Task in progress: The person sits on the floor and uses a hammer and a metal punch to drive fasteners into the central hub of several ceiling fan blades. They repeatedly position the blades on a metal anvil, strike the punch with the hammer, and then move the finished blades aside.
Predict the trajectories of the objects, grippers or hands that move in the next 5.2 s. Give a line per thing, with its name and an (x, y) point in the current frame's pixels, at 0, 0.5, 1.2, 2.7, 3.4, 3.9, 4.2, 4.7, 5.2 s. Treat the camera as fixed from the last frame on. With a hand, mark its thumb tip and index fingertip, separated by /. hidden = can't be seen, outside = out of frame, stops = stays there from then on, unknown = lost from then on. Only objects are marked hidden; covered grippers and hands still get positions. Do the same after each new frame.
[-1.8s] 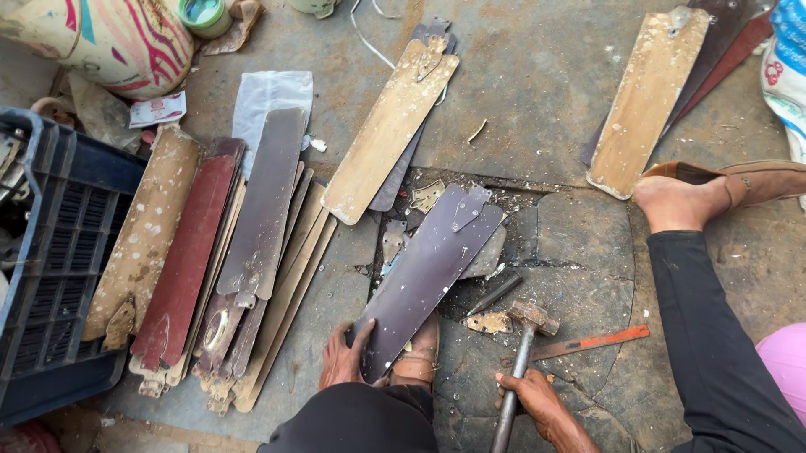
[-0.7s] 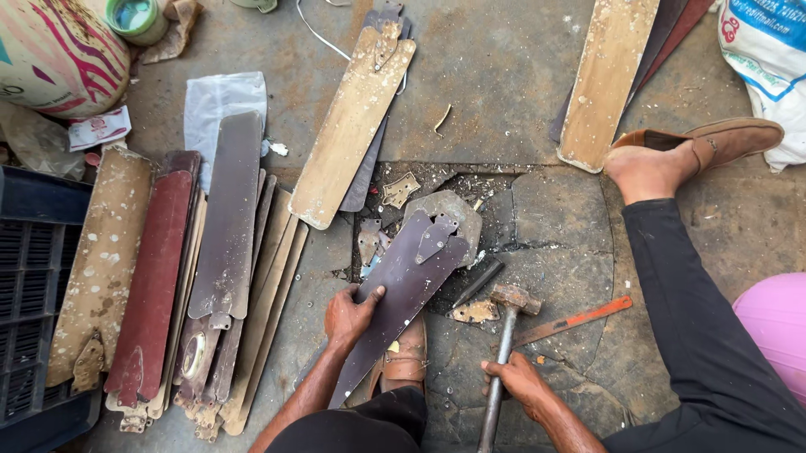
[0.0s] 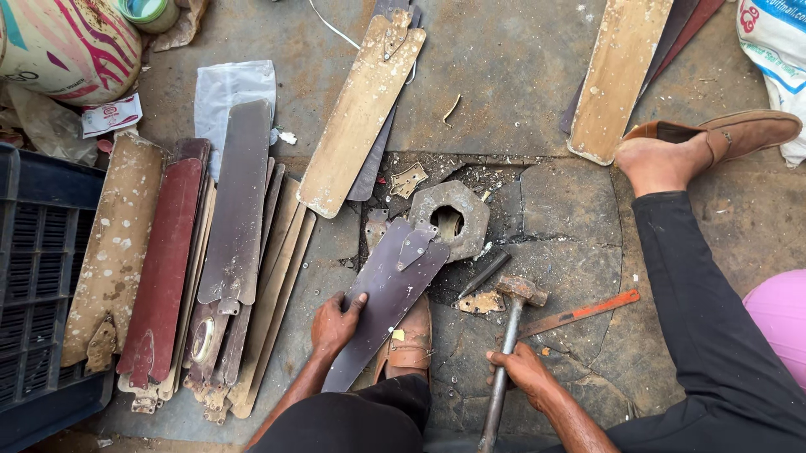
dark purple fan blade: (382, 302) (381, 299) (359, 308) stops
metal-handled hammer: (509, 342) (510, 346) (526, 337) (527, 346) (526, 348) (526, 350) (529, 350) (529, 331) (489, 287)
metal punch: (484, 276) (484, 276) (498, 258) (399, 239) (410, 239) (396, 235) (402, 237) (428, 248) (429, 247)
left hand: (366, 296)/(349, 305) (371, 294)/(348, 294) (485, 284)/(489, 265) (410, 246)/(407, 236) (433, 228)/(423, 247) (420, 221)/(417, 243) (430, 224)/(418, 248) (451, 240)/(428, 255) (447, 253)/(437, 249)
right hand: (491, 354)/(499, 357) (494, 355)/(501, 358) (511, 357)/(515, 361) (508, 354)/(511, 359) (508, 354)/(511, 358) (510, 356)/(511, 359) (514, 346)/(512, 350) (511, 345)/(516, 344) (504, 313)/(514, 313)

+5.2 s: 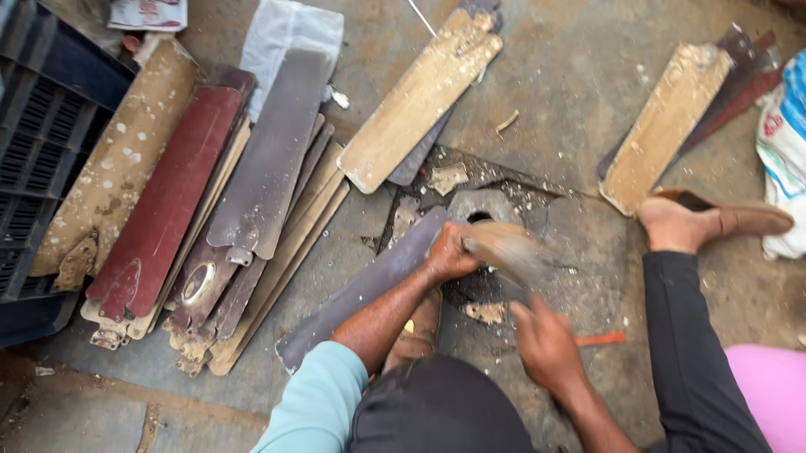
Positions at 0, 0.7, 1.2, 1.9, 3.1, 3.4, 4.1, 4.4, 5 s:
dark purple fan blade: (363, 287) (363, 287) (363, 287) (363, 287) (363, 287) (363, 287) (373, 296) (392, 274) (383, 277)
metal-handled hammer: (526, 299) (534, 307) (627, 329) (518, 356) (512, 353) (509, 358) stops
metal punch: (466, 244) (470, 249) (475, 250) (430, 217) (428, 221) (432, 230) (410, 256) (440, 239) (456, 236)
left hand: (486, 256)/(476, 249) (484, 252)/(474, 249) (489, 260)/(479, 254) (455, 213)/(446, 227) (451, 211)/(444, 229) (453, 221)/(449, 225) (411, 245)/(413, 247) (438, 231)/(436, 234) (477, 232)/(471, 230)
right hand: (539, 328)/(543, 329) (534, 309)/(536, 334) (561, 313)/(552, 315) (527, 356)/(509, 379) (521, 355)/(503, 382) (512, 357)/(501, 383) stops

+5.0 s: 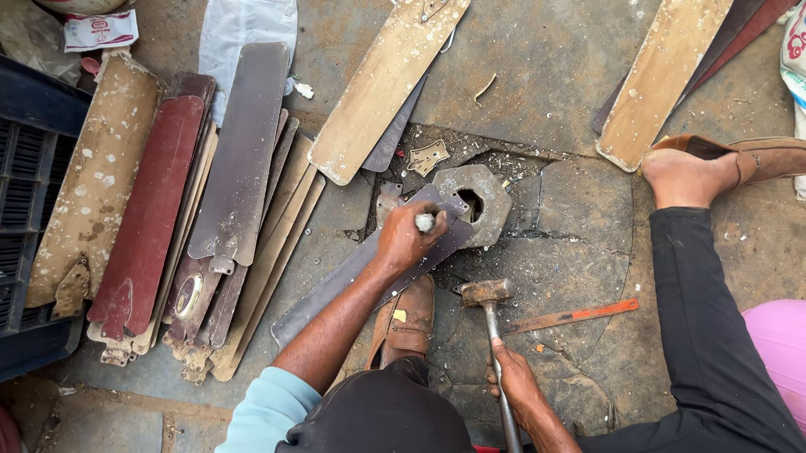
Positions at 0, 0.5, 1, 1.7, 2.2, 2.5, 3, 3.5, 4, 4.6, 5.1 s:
metal-handled hammer: (495, 342) (538, 318) (507, 293) (520, 297) (510, 293) (532, 313) (510, 335) (507, 334) stops
metal punch: (426, 223) (453, 228) (454, 226) (453, 240) (442, 218) (436, 205) (397, 202) (406, 196) (406, 206) (411, 204) (432, 206)
left hand: (446, 217)/(441, 215) (469, 232)/(456, 226) (463, 235)/(459, 224) (460, 241)/(460, 227) (465, 238)/(460, 225) (459, 219)/(441, 197) (413, 199)/(410, 200) (415, 189)/(410, 194) (412, 196)/(411, 202) (429, 201)/(427, 204) (446, 218)/(447, 206)
right hand: (497, 342)/(487, 365) (543, 343)/(532, 353) (509, 309)/(518, 321) (530, 310)/(535, 329) (511, 311)/(520, 300) (538, 331)/(530, 358) (518, 344)/(510, 372) (515, 344)/(508, 372) stops

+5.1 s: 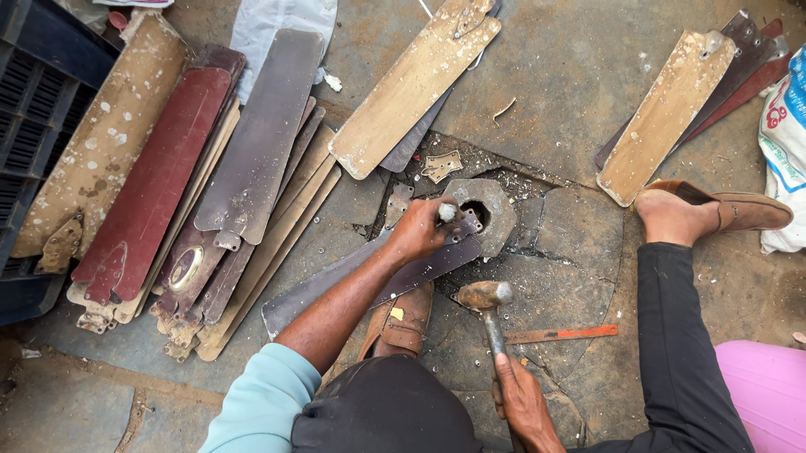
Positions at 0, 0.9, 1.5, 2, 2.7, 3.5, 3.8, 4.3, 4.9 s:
dark purple fan blade: (374, 271) (374, 271) (374, 271) (374, 271) (374, 271) (374, 271) (374, 271) (375, 270) (397, 252)
metal-handled hammer: (497, 344) (544, 325) (528, 300) (574, 277) (507, 296) (514, 320) (502, 335) (488, 347) (490, 356)
metal punch: (447, 214) (466, 219) (472, 223) (469, 221) (460, 230) (450, 204) (413, 192) (393, 215) (405, 201)
left hand: (459, 227)/(461, 216) (454, 232)/(461, 210) (456, 236)/(465, 217) (465, 237)/(467, 220) (454, 246)/(467, 229) (449, 219)/(452, 208) (424, 193)/(422, 192) (406, 228)/(391, 224) (422, 219)/(402, 205)
right hand: (505, 354)/(495, 381) (550, 345)/(533, 362) (536, 317)/(534, 332) (528, 289)/(539, 306) (513, 310)/(506, 325) (520, 332)/(506, 357) (510, 350)/(494, 375) (496, 357)/(484, 385) (494, 363)/(484, 387)

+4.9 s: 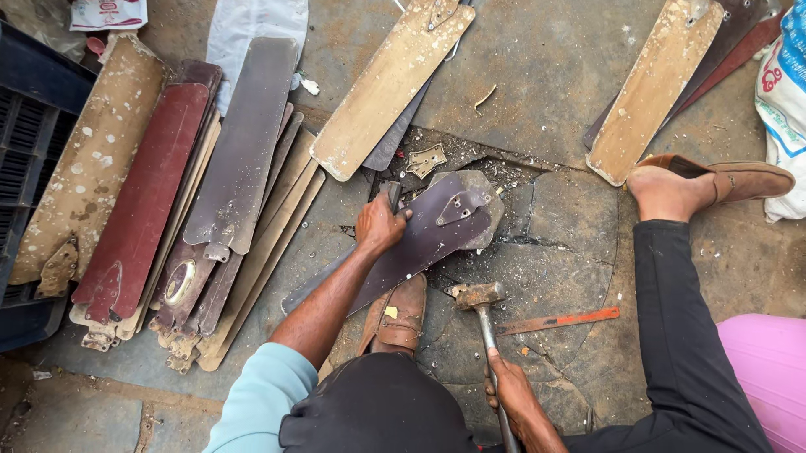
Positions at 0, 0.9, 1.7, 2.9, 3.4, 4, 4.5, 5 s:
metal-handled hammer: (489, 344) (493, 347) (552, 307) (600, 295) (702, 350) (719, 347) (735, 358) (508, 310)
metal punch: (392, 196) (431, 196) (453, 209) (437, 199) (453, 221) (456, 219) (448, 219) (418, 191)
left hand: (409, 213)/(389, 200) (436, 208)/(433, 192) (439, 224)/(455, 201) (440, 213)/(444, 197) (447, 230)/(454, 210) (442, 228)/(456, 211) (437, 229)/(450, 211) (425, 199)/(426, 190)
right hand: (493, 350)/(485, 375) (495, 350)/(488, 376) (561, 336)/(539, 348) (602, 327)/(575, 332) (601, 357)/(590, 334) (556, 290)/(558, 299) (575, 270)/(573, 289) (514, 326)/(504, 350)

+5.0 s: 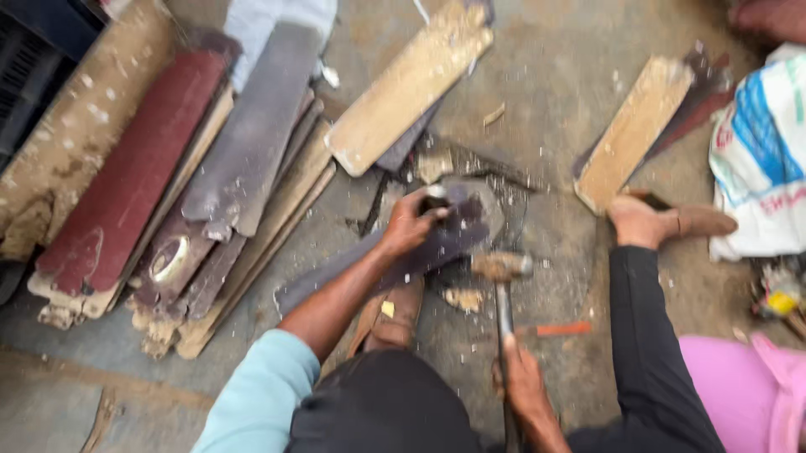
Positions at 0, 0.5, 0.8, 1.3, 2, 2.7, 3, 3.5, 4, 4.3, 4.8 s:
dark purple fan blade: (388, 254) (388, 254) (388, 254) (388, 254) (390, 249) (393, 244) (404, 233) (443, 166) (432, 157) (465, 221) (705, 126)
metal-handled hammer: (505, 323) (483, 346) (477, 349) (478, 351) (548, 289) (501, 339) (505, 344) (476, 328) (473, 322) stops
metal punch: (435, 198) (401, 195) (405, 221) (405, 232) (443, 292) stops
left hand: (441, 206)/(443, 197) (417, 201)/(412, 191) (423, 230)/(412, 218) (423, 255)/(419, 229) (408, 256)/(395, 215) (415, 245)/(397, 225) (414, 230)/(401, 221) (428, 142)/(428, 156) (462, 166)/(472, 182) (443, 239)/(444, 261) (671, 141)/(608, 118)
right hand: (510, 339)/(497, 362) (488, 357)/(477, 381) (480, 358)/(473, 382) (481, 356)/(474, 379) (520, 292)/(520, 297) (481, 358)/(492, 366) (482, 354)/(493, 365) (459, 345)/(466, 355) (451, 338)/(457, 350) (455, 337)/(460, 349) (461, 338)/(467, 351)

